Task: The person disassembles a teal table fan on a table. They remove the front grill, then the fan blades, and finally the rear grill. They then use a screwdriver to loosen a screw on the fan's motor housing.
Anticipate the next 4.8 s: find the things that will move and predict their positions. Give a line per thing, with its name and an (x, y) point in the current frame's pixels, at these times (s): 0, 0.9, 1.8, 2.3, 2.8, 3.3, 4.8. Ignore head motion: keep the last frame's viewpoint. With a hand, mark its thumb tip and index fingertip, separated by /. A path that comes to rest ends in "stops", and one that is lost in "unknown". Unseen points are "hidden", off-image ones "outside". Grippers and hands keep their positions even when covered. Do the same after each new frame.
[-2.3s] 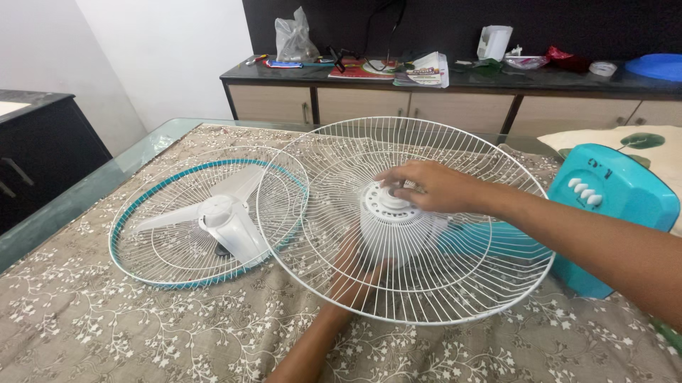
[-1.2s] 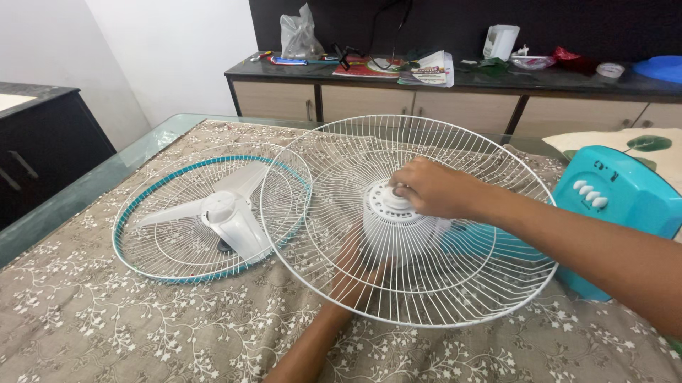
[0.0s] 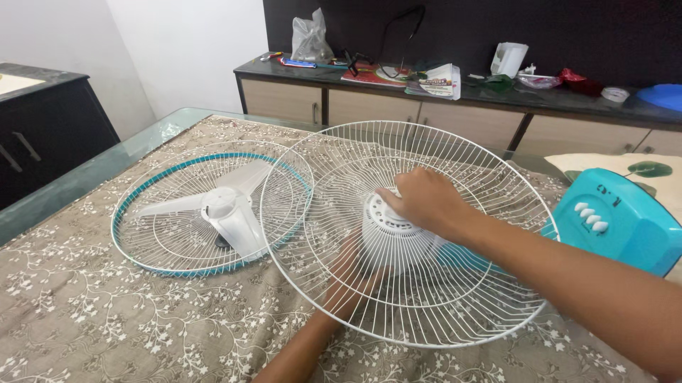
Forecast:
right hand: (375, 193)/(405, 203) (390, 216)/(393, 202) (399, 221)/(386, 214) (385, 196)/(399, 194) (399, 216)/(386, 207) (387, 199)/(397, 196) (387, 207)/(405, 197)

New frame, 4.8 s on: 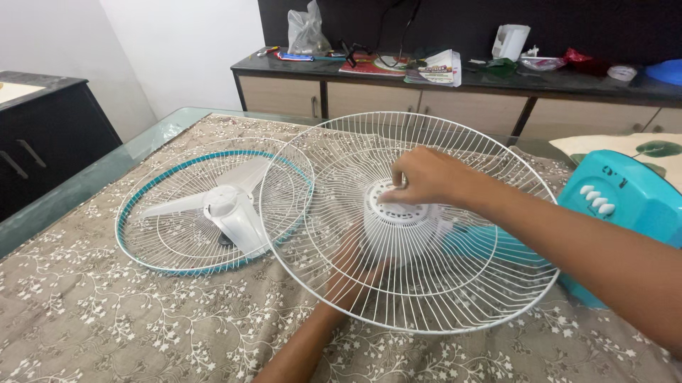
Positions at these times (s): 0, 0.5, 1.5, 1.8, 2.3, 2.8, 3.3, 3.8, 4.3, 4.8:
right hand: (387, 201)/(406, 190) (394, 218)/(380, 201) (382, 206)/(404, 199) (402, 212)/(371, 199) (400, 219)/(377, 200) (387, 212)/(386, 186) (377, 208)/(402, 202) (392, 220)/(375, 179) (389, 202)/(383, 199) (514, 178)/(504, 154)

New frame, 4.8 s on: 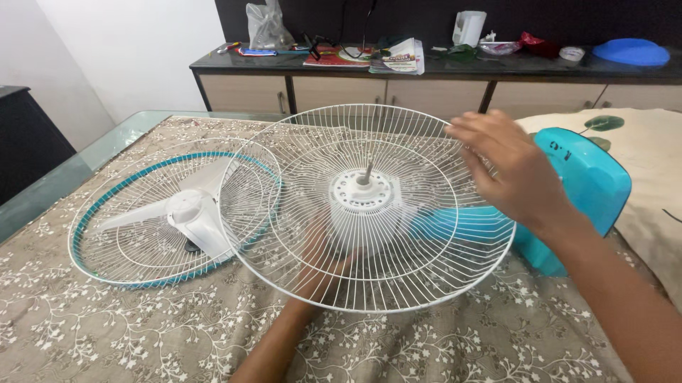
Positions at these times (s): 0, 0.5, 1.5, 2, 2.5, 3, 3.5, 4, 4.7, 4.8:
teal table fan with white rear grill: (400, 220) (409, 224) (413, 216) (412, 213) (410, 209) (402, 215) stops
translucent white three-blade fan rotor: (186, 207) (186, 207) (186, 207) (178, 207) (181, 193) (119, 116) (335, 156) (385, 122) (380, 145) (377, 146)
left hand: (361, 252)/(348, 223) (365, 246)/(351, 218) (358, 246)/(351, 219) (218, 219)/(185, 214) (214, 202)/(153, 199) (148, 176)/(73, 141) (286, 230)/(279, 153) (303, 165)/(295, 140) (279, 164)/(254, 126) (266, 161)/(227, 133)
right hand: (464, 157)/(453, 135) (551, 224)/(636, 209) unknown

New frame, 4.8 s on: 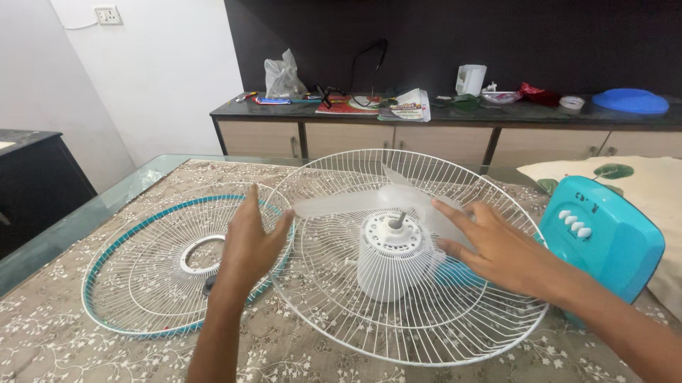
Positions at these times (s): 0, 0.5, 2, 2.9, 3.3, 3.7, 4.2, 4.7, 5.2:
translucent white three-blade fan rotor: (400, 198) (410, 196) (456, 153) outside outside outside outside outside outside
left hand: (294, 214)/(257, 187) (288, 205)/(282, 184) (288, 222)/(280, 180) (276, 216)/(271, 212) (333, 234)/(309, 207) (463, 337)/(434, 278) (395, 280)/(386, 277) (316, 287)/(294, 267) (410, 287)/(384, 257)
right hand: (440, 242)/(434, 200) (449, 248)/(448, 207) (500, 217)/(508, 173) (668, 251)/outside unknown

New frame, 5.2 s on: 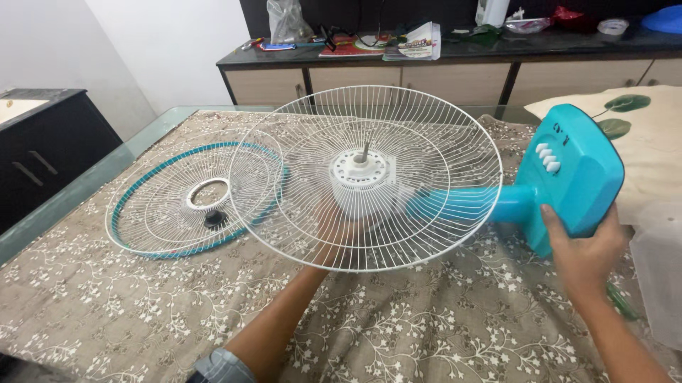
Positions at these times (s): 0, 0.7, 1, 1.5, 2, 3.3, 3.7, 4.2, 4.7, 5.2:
teal table fan with white rear grill: (400, 198) (403, 202) (404, 198) (406, 197) (409, 197) (416, 199) stops
white plastic grill lock nut: (359, 163) (359, 163) (355, 162) (355, 164) (355, 168) (358, 183) stops
left hand: (379, 215)/(361, 190) (341, 195)/(351, 179) (346, 206)/(357, 191) (347, 208)/(360, 195) (339, 222)/(353, 210) (338, 189)/(359, 180) (343, 189)/(360, 180) (346, 188)/(359, 178) (345, 190)/(355, 180) (354, 192)/(360, 181)
right hand: (545, 211)/(581, 199) (388, 171)/(400, 146) (342, 175)/(367, 160) (344, 171)/(364, 160) (340, 178)/(357, 164) (351, 201)/(347, 173) (366, 189)/(340, 195) (347, 196)/(350, 174) (348, 208)/(337, 173) (363, 199)/(340, 200)

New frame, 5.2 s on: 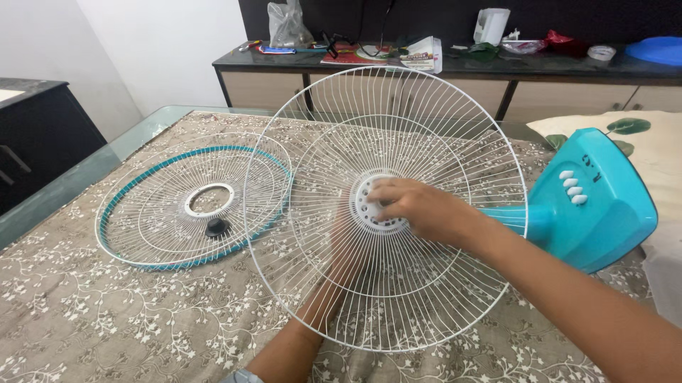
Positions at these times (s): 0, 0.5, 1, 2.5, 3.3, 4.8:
right hand: (391, 217)/(368, 219) (386, 217)/(363, 210) (389, 216)/(369, 215) (380, 223)/(365, 212) (384, 224)/(358, 202) (380, 222)/(379, 197)

